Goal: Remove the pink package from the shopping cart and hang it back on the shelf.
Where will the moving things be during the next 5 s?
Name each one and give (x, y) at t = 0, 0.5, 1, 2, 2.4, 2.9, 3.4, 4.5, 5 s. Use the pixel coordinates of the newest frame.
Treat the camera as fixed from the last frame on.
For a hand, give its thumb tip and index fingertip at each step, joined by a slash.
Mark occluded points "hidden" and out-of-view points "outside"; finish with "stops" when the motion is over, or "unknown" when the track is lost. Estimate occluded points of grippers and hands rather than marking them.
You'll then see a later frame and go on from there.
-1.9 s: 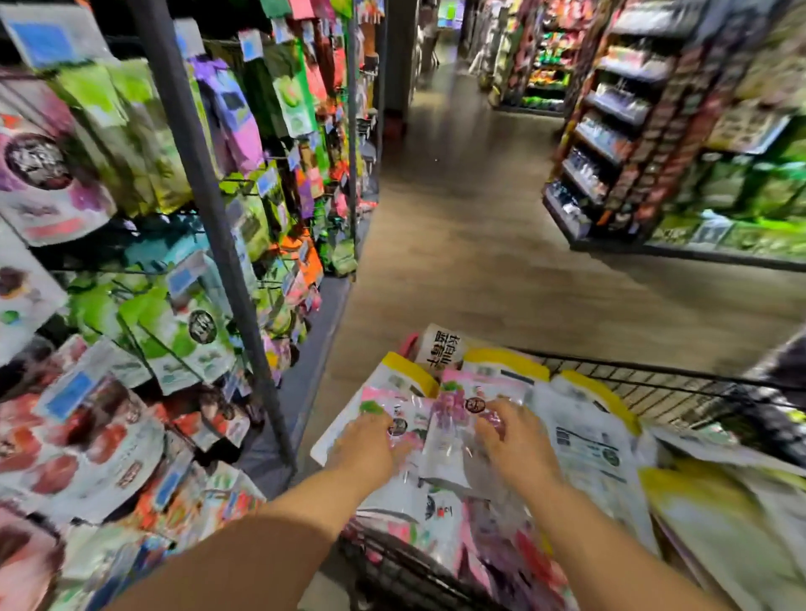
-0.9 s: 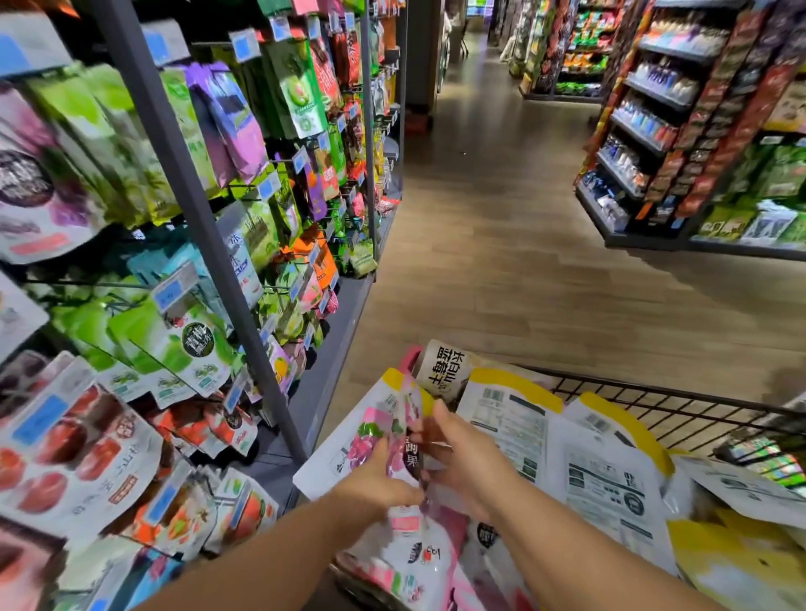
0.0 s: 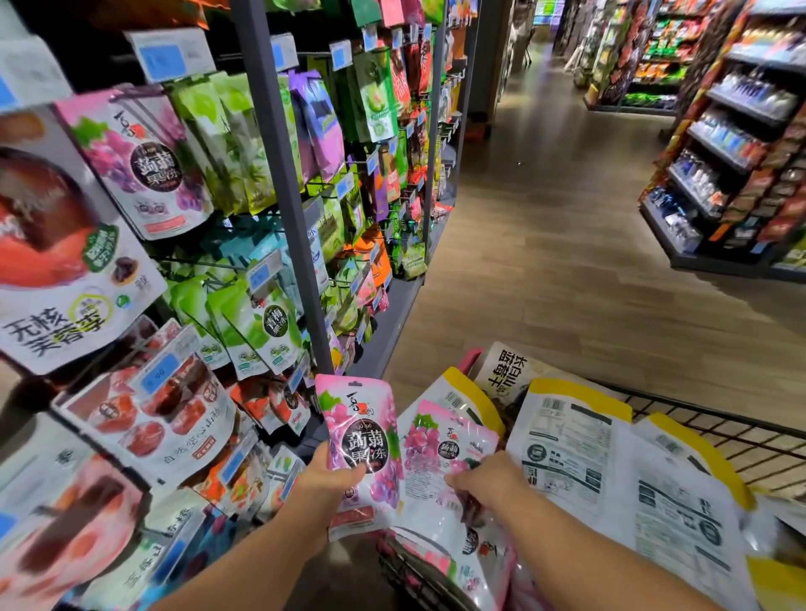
pink grape jelly pouch: (361, 455) (378, 439) (370, 416) (243, 332) (203, 301) (173, 261) (168, 249) (113, 278) (157, 251)
pink grape jelly pouch: (441, 464) (444, 437) (409, 423) (304, 324) (282, 285) (245, 216) (231, 174) (218, 163) (210, 158)
left hand: (378, 469)/(362, 441) (382, 451)/(370, 424) (363, 391)/(355, 397) (267, 316)/(288, 317) (232, 270)/(249, 282) (168, 205)/(173, 238) (114, 172)/(131, 217) (108, 217)/(133, 222) (139, 201)/(172, 205)
right hand: (444, 475)/(478, 472) (445, 411)/(443, 410) (414, 419)/(399, 412) (313, 337)/(330, 328) (303, 300)/(301, 283) (268, 229)/(271, 209) (249, 193)/(251, 170) (234, 173)/(233, 155) (236, 163)/(244, 145)

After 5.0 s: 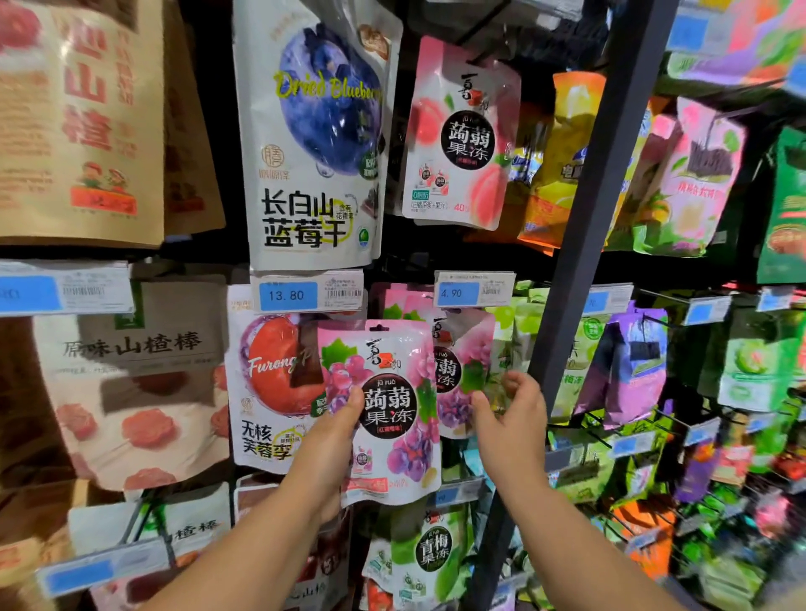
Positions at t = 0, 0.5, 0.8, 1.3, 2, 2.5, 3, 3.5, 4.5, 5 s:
pink grape jelly pouch: (383, 411) (446, 402) (454, 394) (450, 381) (442, 374) stops
left hand: (361, 391)/(383, 406) (429, 379)/(441, 381) (440, 370)/(434, 364) (436, 360)/(436, 361) (422, 389)/(411, 399) (459, 451)/(443, 466) outside outside outside outside
right hand: (477, 388)/(501, 373) (472, 388)/(467, 379) (486, 379)/(479, 374) (478, 368)/(472, 364) (475, 380)/(479, 390) (541, 480)/(537, 483) outside outside unknown

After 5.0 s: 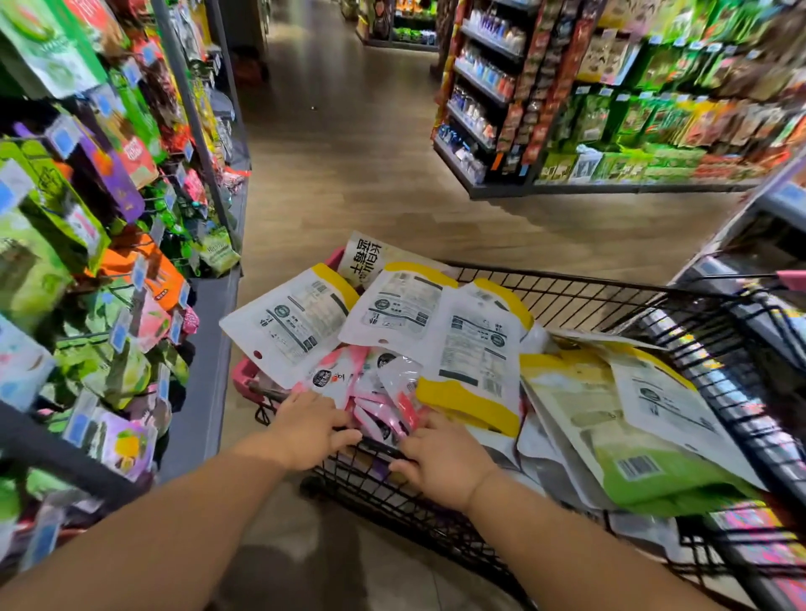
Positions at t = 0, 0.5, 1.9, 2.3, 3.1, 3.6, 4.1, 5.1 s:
pink peach jelly pouch: (403, 391) (403, 391) (403, 391) (371, 549) (299, 448) (237, 516) (218, 544) outside
pink peach jelly pouch: hidden hidden outside outside outside hidden hidden (304, 553)
black wire shopping cart: (529, 409) (536, 447) (497, 579) (500, 572) (495, 603) stops
left hand: (359, 430)/(346, 428) (342, 508)/(316, 497) outside outside (189, 581)/(230, 562) (220, 557)/(255, 517) outside/(242, 580) outside
right hand: (387, 459)/(406, 455) (405, 525)/(400, 516) (328, 610)/(332, 477) (336, 544)/(346, 535) (324, 408)/(343, 433) outside outside/(258, 534) (310, 579)/(303, 515)

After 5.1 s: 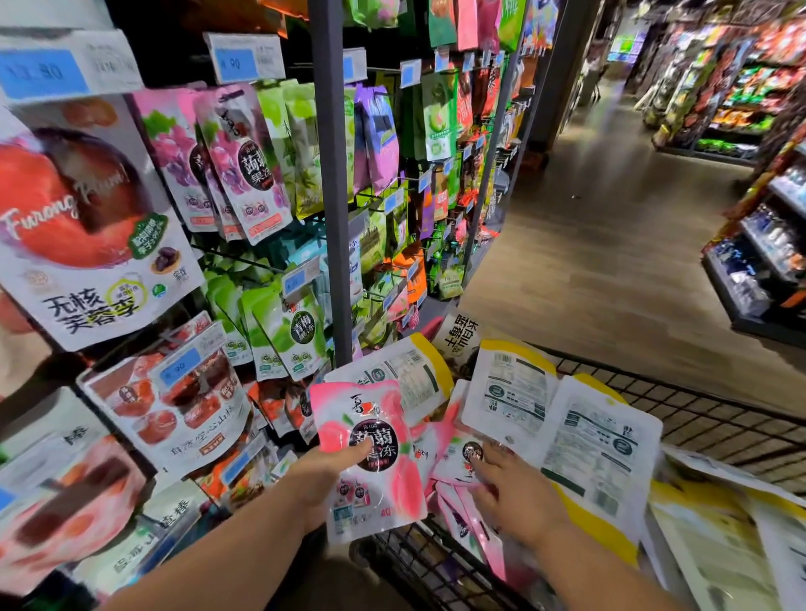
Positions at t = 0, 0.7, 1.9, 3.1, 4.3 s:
pink peach jelly pouch: (369, 456) (367, 413) (219, 265) (194, 7) outside
pink peach jelly pouch: (463, 454) (464, 426) (284, 256) (302, 9) outside
left hand: (374, 448)/(358, 455) (383, 414)/(384, 415) (280, 270)/(281, 269) (252, 59)/(242, 36) outside
right hand: (461, 471)/(464, 445) (499, 359)/(492, 358) (291, 307)/(328, 276) (307, 48)/(314, 75) outside

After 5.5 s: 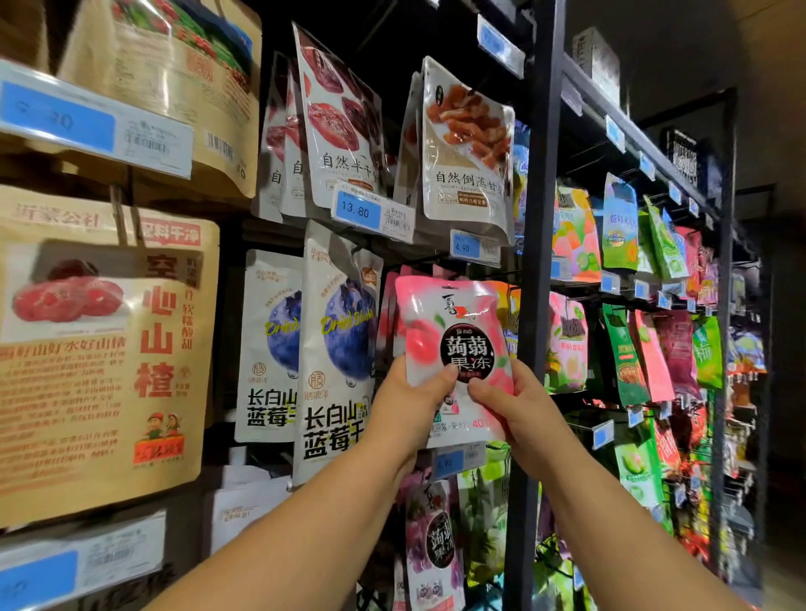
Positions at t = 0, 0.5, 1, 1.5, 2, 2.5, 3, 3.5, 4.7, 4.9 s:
pink peach jelly pouch: (456, 360) (474, 335) (470, 329) (452, 329) (438, 331) (435, 433) stops
left hand: (460, 366)/(444, 355) (459, 358)/(442, 340) (454, 359)/(424, 317) (439, 362)/(416, 313) (444, 374)/(412, 339) (521, 566)/(497, 511) outside outside outside outside
right hand: (464, 390)/(470, 364) (476, 360)/(494, 330) (471, 351)/(484, 320) (453, 352)/(463, 317) (447, 359)/(482, 334) (537, 523)/(536, 519) outside outside outside outside

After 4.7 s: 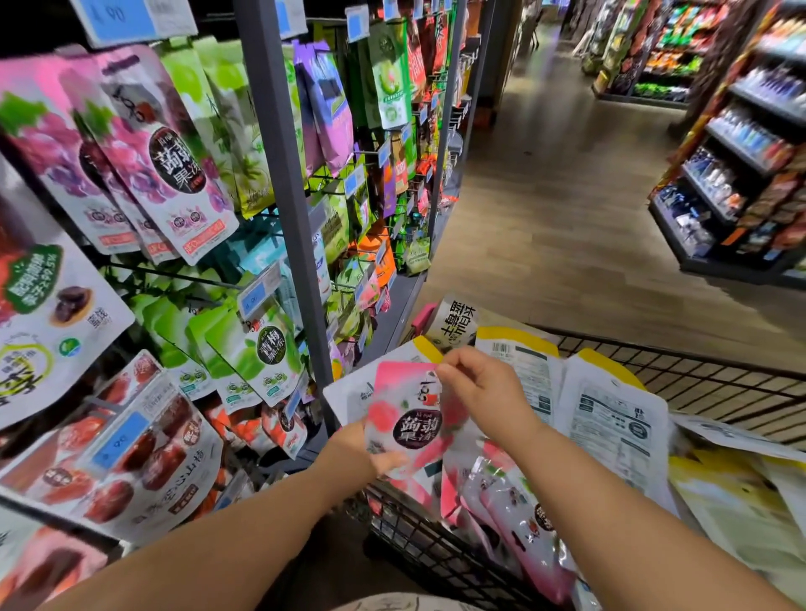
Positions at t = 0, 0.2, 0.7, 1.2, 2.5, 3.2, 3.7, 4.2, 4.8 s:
pink peach jelly pouch: (413, 428) (431, 424) (385, 411) (379, 419) (380, 335) (349, 356) (343, 349) (277, 245) (191, 2)
pink peach jelly pouch: hidden hidden (480, 461) (484, 481) (455, 379) (428, 367) (418, 369) (355, 256) (329, 39)
left hand: (408, 454)/(396, 432) (421, 475)/(417, 443) (394, 451)/(396, 443) (390, 457)/(389, 445) (394, 387)/(389, 362) (402, 369)/(398, 360) (380, 346)/(380, 347) (325, 268)/(338, 271) (260, 17)/(269, 84)
right hand: (436, 368)/(441, 382) (444, 353)/(450, 369) (477, 392)/(481, 398) (471, 532)/(477, 534) (433, 295)/(440, 297) (371, 257)/(356, 261) (345, 272)/(351, 271) (360, 251)/(392, 241) (335, 142)/(334, 137)

